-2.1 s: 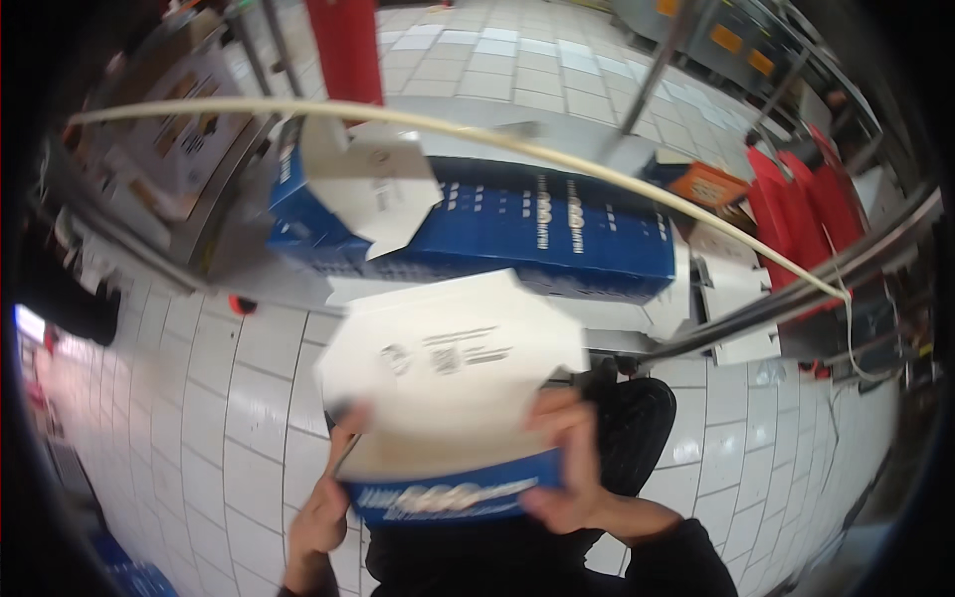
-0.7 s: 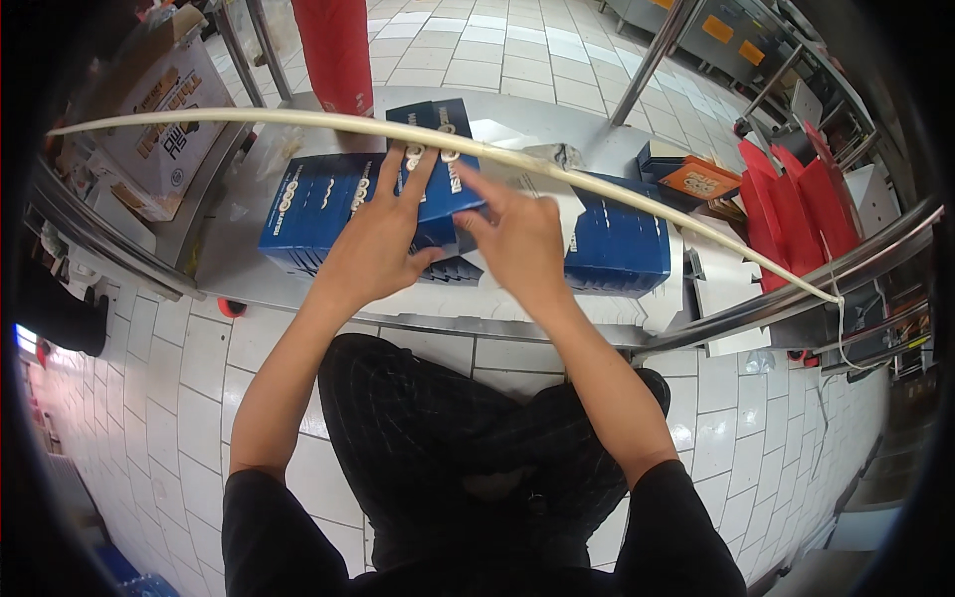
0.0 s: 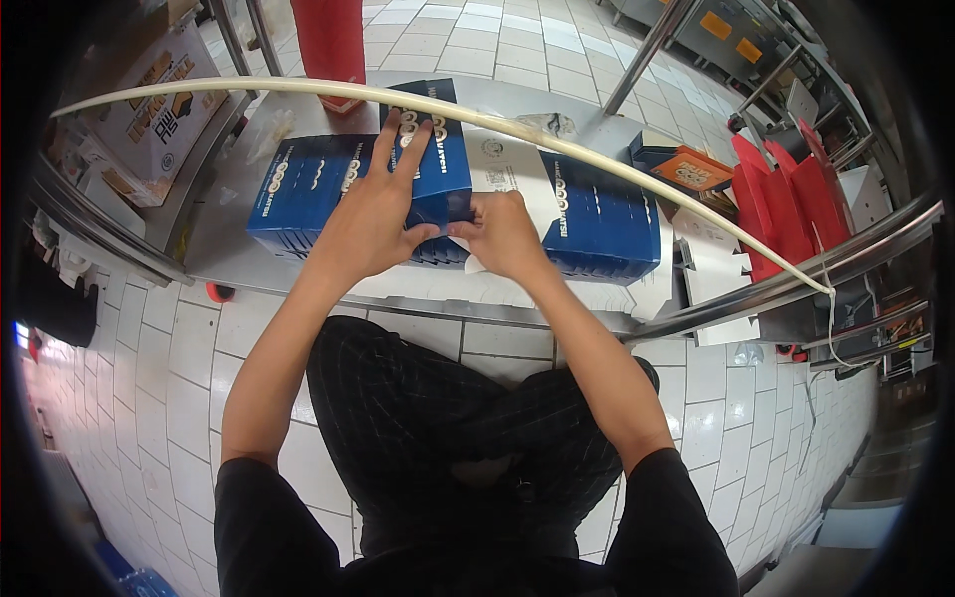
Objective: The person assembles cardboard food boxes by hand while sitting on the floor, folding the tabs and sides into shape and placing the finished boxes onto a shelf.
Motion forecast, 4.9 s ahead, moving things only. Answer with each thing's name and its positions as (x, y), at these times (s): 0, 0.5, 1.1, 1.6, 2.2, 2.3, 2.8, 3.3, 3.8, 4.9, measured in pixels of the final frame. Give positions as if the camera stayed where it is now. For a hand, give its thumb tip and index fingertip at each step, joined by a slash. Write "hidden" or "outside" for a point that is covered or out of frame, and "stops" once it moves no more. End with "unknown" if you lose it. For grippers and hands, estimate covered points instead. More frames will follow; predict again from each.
blue and orange cardboard food box: (463, 194) (482, 196) stops
blue and orange cardboard food box: (719, 290) (719, 290) (719, 290) (719, 290) (735, 306) (741, 307) (743, 306) (734, 304) (757, 423) (247, 435)
left hand: (426, 232)/(428, 127) (453, 113)/(453, 94) (365, 103)/(372, 78) (363, 284)/(368, 282) (376, 291)/(379, 299) (381, 289)/(384, 297) (385, 291)/(384, 301) (383, 296)/(382, 305) (410, 325)/(407, 325) (267, 430)/(298, 426)
right hand: (456, 233)/(463, 228) (498, 112)/(492, 72) (492, 175)/(488, 143) (689, 307)/(695, 291) (704, 317)/(705, 300) (706, 319)/(706, 303) (708, 314)/(711, 301) (708, 319)/(713, 297) (721, 462)/(725, 451) (372, 511)/(340, 541)

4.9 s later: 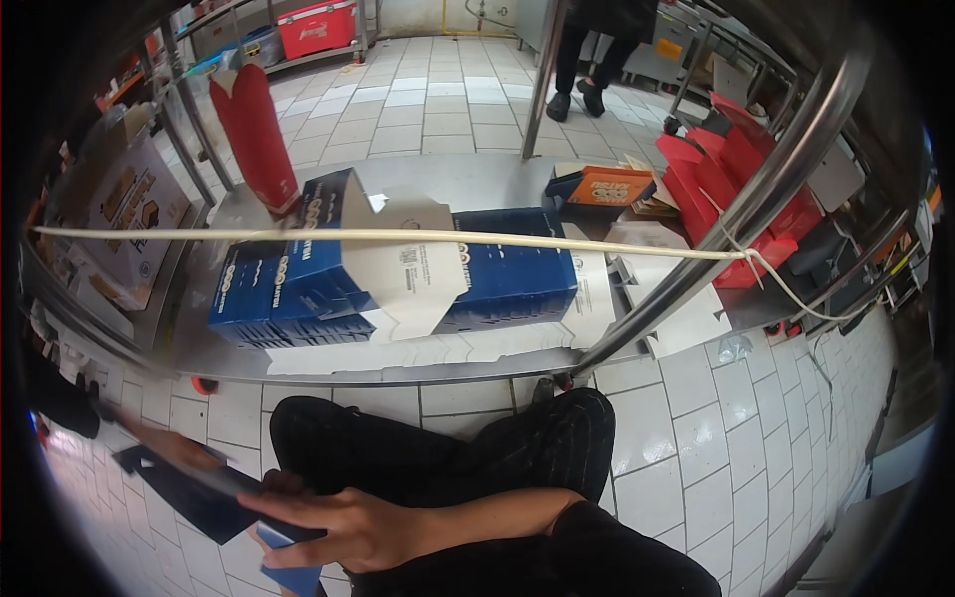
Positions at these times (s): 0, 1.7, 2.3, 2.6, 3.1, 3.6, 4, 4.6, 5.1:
blue and orange cardboard food box: (224, 493) (267, 449) (275, 455) (287, 455) (202, 424) (187, 415) (196, 416) (333, 464) (391, 444)
left hand: (243, 491)/(268, 487) (231, 535)/(222, 513) (214, 547)/(229, 495) (196, 525)/(198, 488) (195, 512)/(182, 479) (215, 497)/(202, 462) (215, 508)/(196, 460) (266, 478)/(261, 468) (312, 471)/(331, 475)
right hand: (317, 547)/(275, 559) (317, 566)/(295, 554) (305, 551)/(282, 526) (275, 436)/(266, 416) outside/(267, 584) (254, 596)/(182, 512) (262, 568)/(225, 534) (335, 594)/(333, 570) (354, 550)/(350, 534)

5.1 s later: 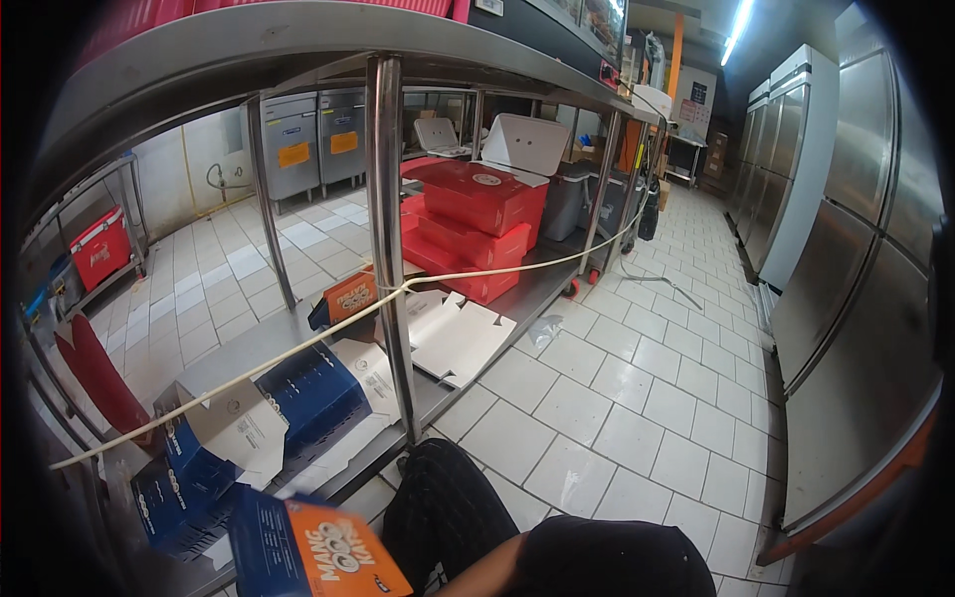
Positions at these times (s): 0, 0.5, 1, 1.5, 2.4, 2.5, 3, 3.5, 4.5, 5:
blue and orange cardboard food box: (298, 549) (352, 563) (303, 491) (225, 432) (226, 440) stops
left hand: outside outside (242, 586)/(216, 525) (208, 440)/(187, 408) (211, 434)/(185, 404) (214, 432)/(186, 403) (199, 404)/(196, 390) (146, 420)/(139, 408) (236, 539)/(247, 545) (244, 533)/(255, 540)
right hand: outside outside (387, 508)/(362, 462) (223, 444)/(237, 394) (248, 460)/(253, 459) (254, 466)/(261, 462) (214, 387)/(199, 367) (342, 474)/(334, 476) (451, 354)/(453, 349) (454, 360)/(456, 357)

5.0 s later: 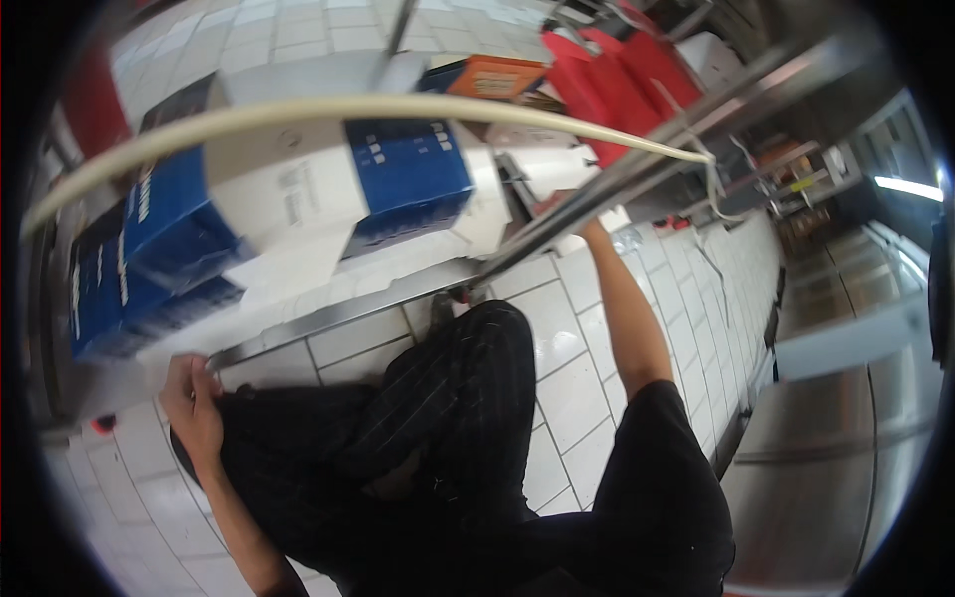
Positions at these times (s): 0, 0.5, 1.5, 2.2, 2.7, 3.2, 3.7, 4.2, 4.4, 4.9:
blue and orange cardboard food box: (575, 200) (570, 195) (216, 583) (178, 574) (190, 576) (187, 492) (192, 463) (267, 583) (190, 587) (174, 550)
left hand: (195, 359)/(207, 367) (194, 361)/(205, 370) (218, 588)/(223, 567) (188, 577)/(148, 541) (241, 583)/(183, 536) (217, 573)/(185, 540) (205, 543)/(198, 530) unknown
right hand: (537, 210)/(540, 207) (559, 194)/(564, 195) outside (283, 568)/outside (274, 557)/(211, 549) (255, 561)/(234, 541) (248, 548)/(236, 538) (209, 474)/(184, 417) (232, 488)/(218, 478) outside

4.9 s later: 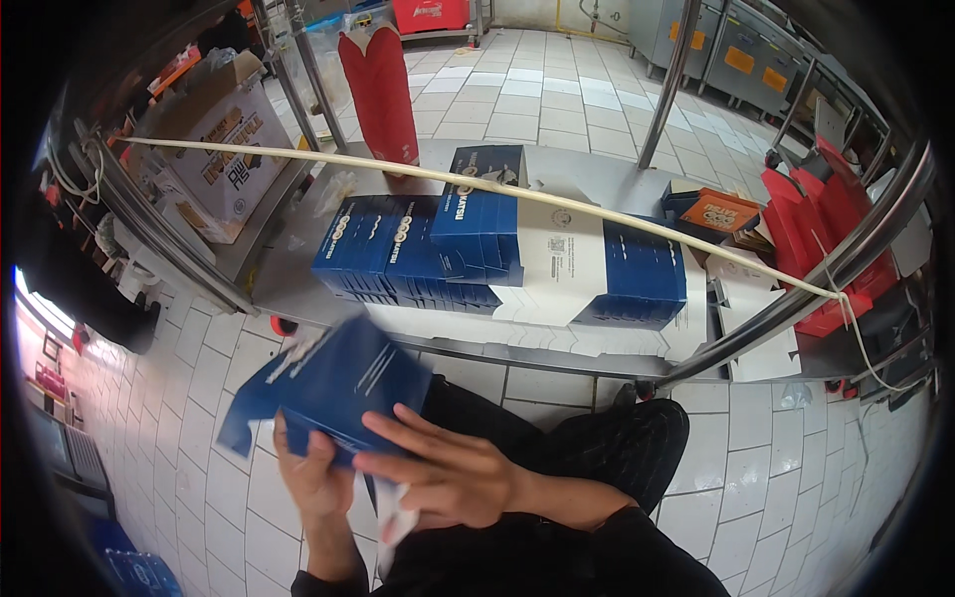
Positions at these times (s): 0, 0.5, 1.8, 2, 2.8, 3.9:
blue and orange cardboard food box: (340, 400) (377, 460) (412, 381) (419, 367) (466, 419) (536, 244)
left hand: (316, 433)/(298, 388) (357, 442)/(341, 411) (363, 433)/(371, 444) (369, 426)/(367, 441) (461, 497)/(444, 442) (517, 232)/(516, 182)
right hand: (407, 543)/(407, 491) (426, 498)/(404, 461) (395, 448)/(393, 448) (401, 444)/(404, 436) (414, 462)/(401, 437) (543, 257)/(553, 217)

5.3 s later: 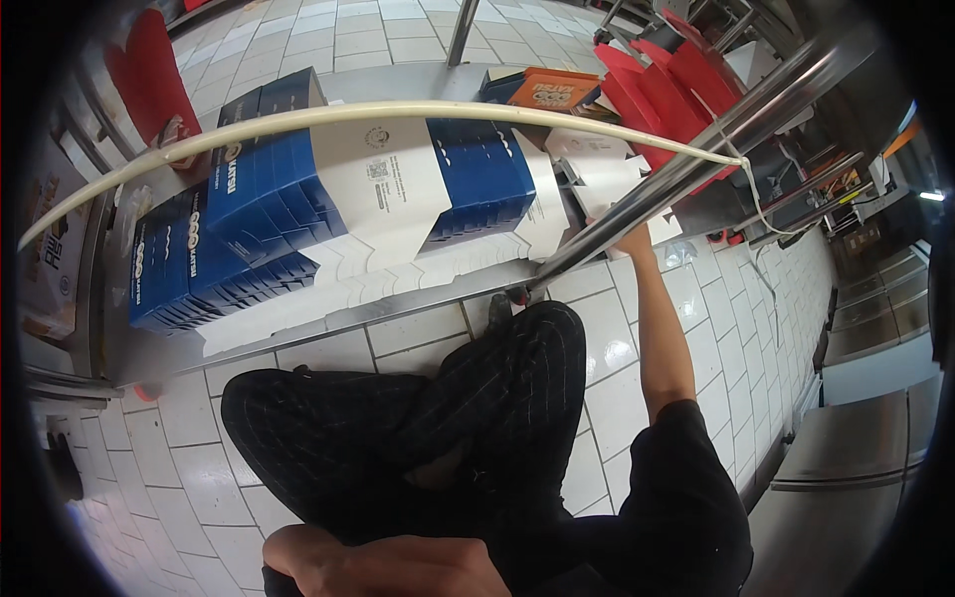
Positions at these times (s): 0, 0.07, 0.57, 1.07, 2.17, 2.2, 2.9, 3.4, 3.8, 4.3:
blue and orange cardboard food box: (624, 201) (625, 202) (624, 200) (622, 196) (217, 566) (225, 573) (192, 522) (202, 507) (188, 445) (266, 409)
left hand: outside outside outside outside (241, 530)/(240, 514) (232, 528)/(232, 513) (259, 482)/(233, 466) (186, 500)/(187, 464) outside/(179, 498) (243, 500)/(238, 475)
right hand: (593, 224)/(603, 213) (601, 227)/(606, 211) (613, 217)/(607, 203) (607, 218)/(611, 204) outside outside (292, 480)/(236, 449) (290, 503)/(268, 490) (318, 517)/(301, 500) (301, 492)/(288, 482)

